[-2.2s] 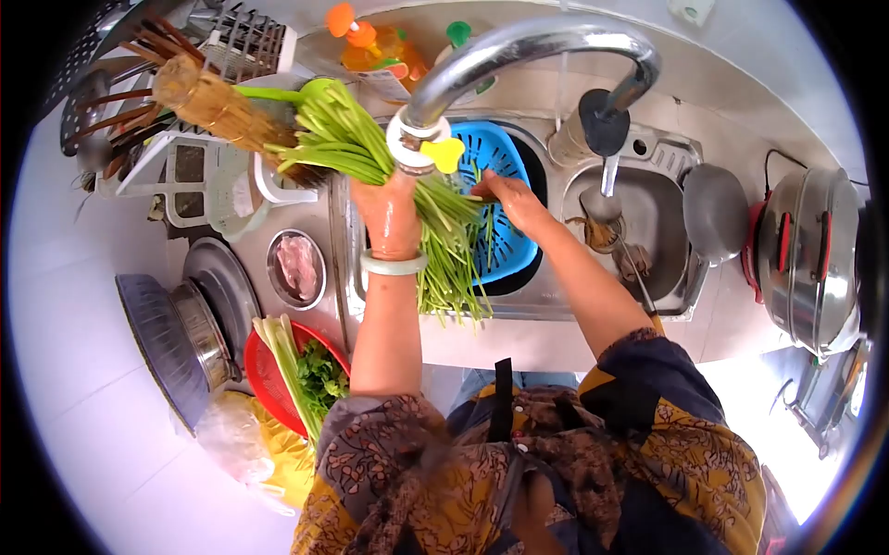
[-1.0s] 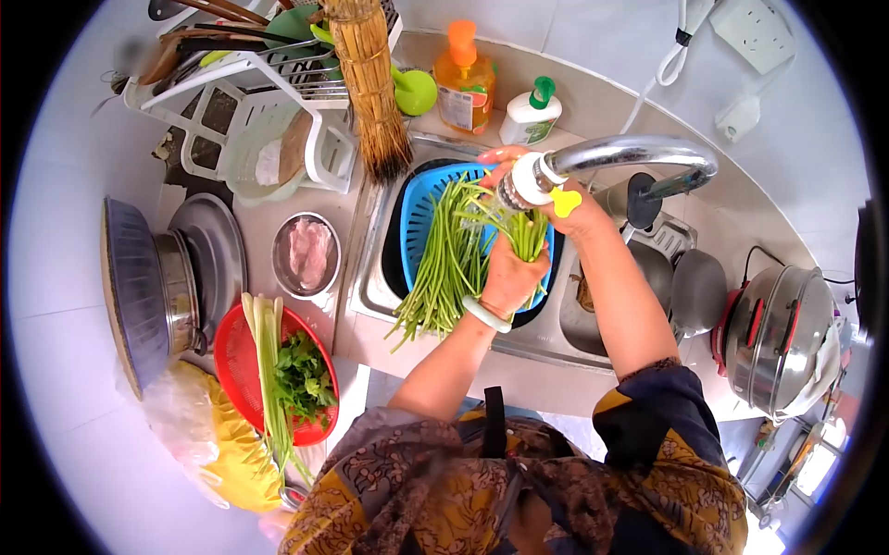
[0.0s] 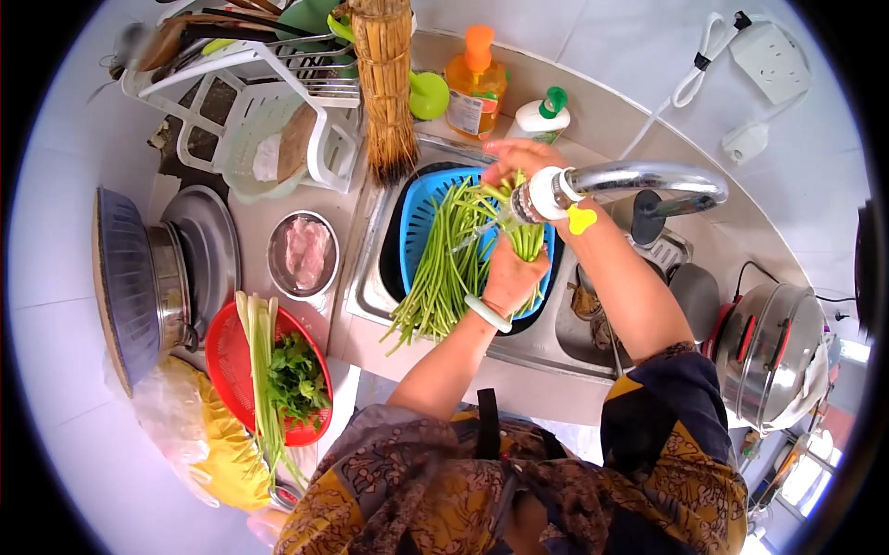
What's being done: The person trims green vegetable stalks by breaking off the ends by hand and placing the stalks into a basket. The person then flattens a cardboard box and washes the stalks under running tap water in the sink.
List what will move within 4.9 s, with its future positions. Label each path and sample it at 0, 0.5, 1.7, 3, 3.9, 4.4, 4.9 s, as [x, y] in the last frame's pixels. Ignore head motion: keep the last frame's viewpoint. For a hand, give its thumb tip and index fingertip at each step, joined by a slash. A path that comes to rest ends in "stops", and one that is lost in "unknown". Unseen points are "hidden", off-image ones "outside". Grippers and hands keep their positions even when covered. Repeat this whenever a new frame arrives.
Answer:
bunch of green stalks: [521, 229] [468, 205] [438, 195] [249, 350] [262, 346] stops
left hand: [544, 249]/[537, 232] [510, 218]/[501, 201] [488, 214]/[473, 206] [220, 345]/[224, 342] [225, 344]/[228, 336] [232, 337]/[233, 331] [218, 343]/[229, 335]
right hand: [501, 144]/[485, 149] [496, 289]/[507, 228] [574, 296]/[572, 286] [540, 339]/[534, 329] [468, 362]/[466, 352] [447, 360]/[447, 350] [446, 362]/[444, 353]

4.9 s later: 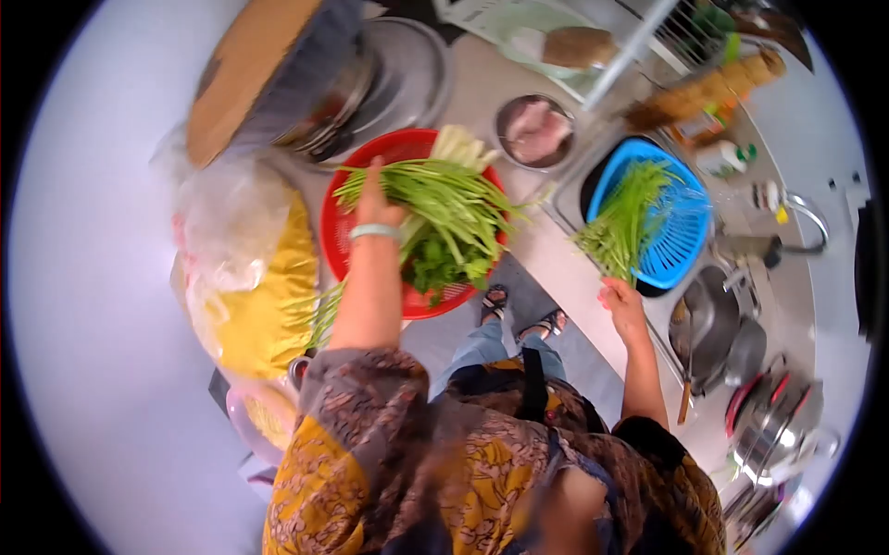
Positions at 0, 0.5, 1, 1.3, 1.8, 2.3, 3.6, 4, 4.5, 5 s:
bunch of green stalks: [428, 194] [448, 202] stops
bunch of green stalks: [625, 222] [625, 222] [628, 223] [620, 224] [634, 229] [631, 236] [658, 234] [650, 226] [659, 238] [662, 236]
left hand: [379, 159]/[392, 161] [416, 188]/[398, 166] [643, 203]/[623, 192] [641, 215]/[617, 209] [648, 213]/[648, 221] [643, 215]/[642, 216] [682, 240]/[681, 228] [674, 233]/[671, 226] [687, 229]/[685, 224] [689, 230]/[689, 229]
right hand: [605, 290]/[601, 283] [669, 262]/[663, 256] [648, 233]/[646, 240] [647, 221]/[632, 227] [659, 216]/[646, 220] [656, 229]/[665, 236] [687, 222]/[676, 217] [715, 238]/[706, 234] [715, 256]/[716, 243] [678, 278]/[684, 257]

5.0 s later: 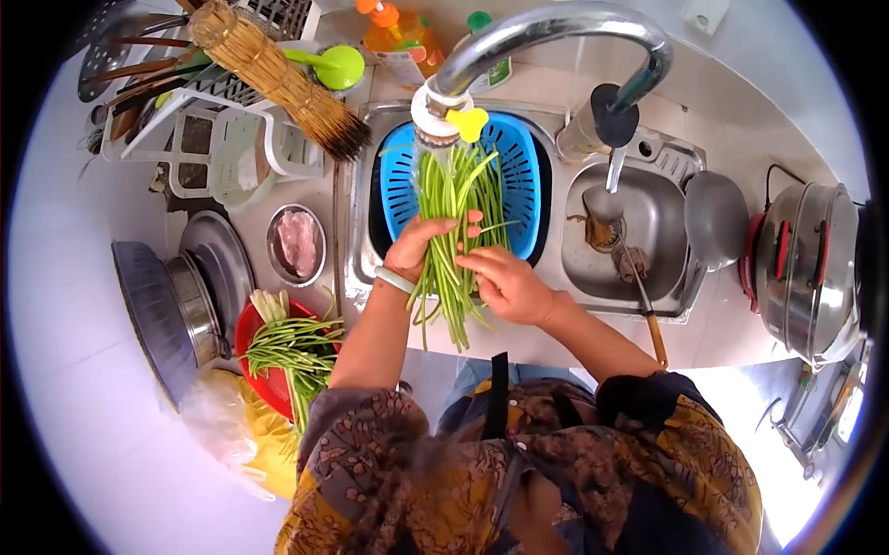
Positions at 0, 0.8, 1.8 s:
bunch of green stalks: [447, 239] [455, 237] [415, 236]
left hand: [453, 218]/[467, 206] [471, 258]/[476, 238] [409, 230]/[435, 210]
right hand: [482, 278]/[463, 258] [496, 138]/[478, 156] [520, 148]/[511, 150]

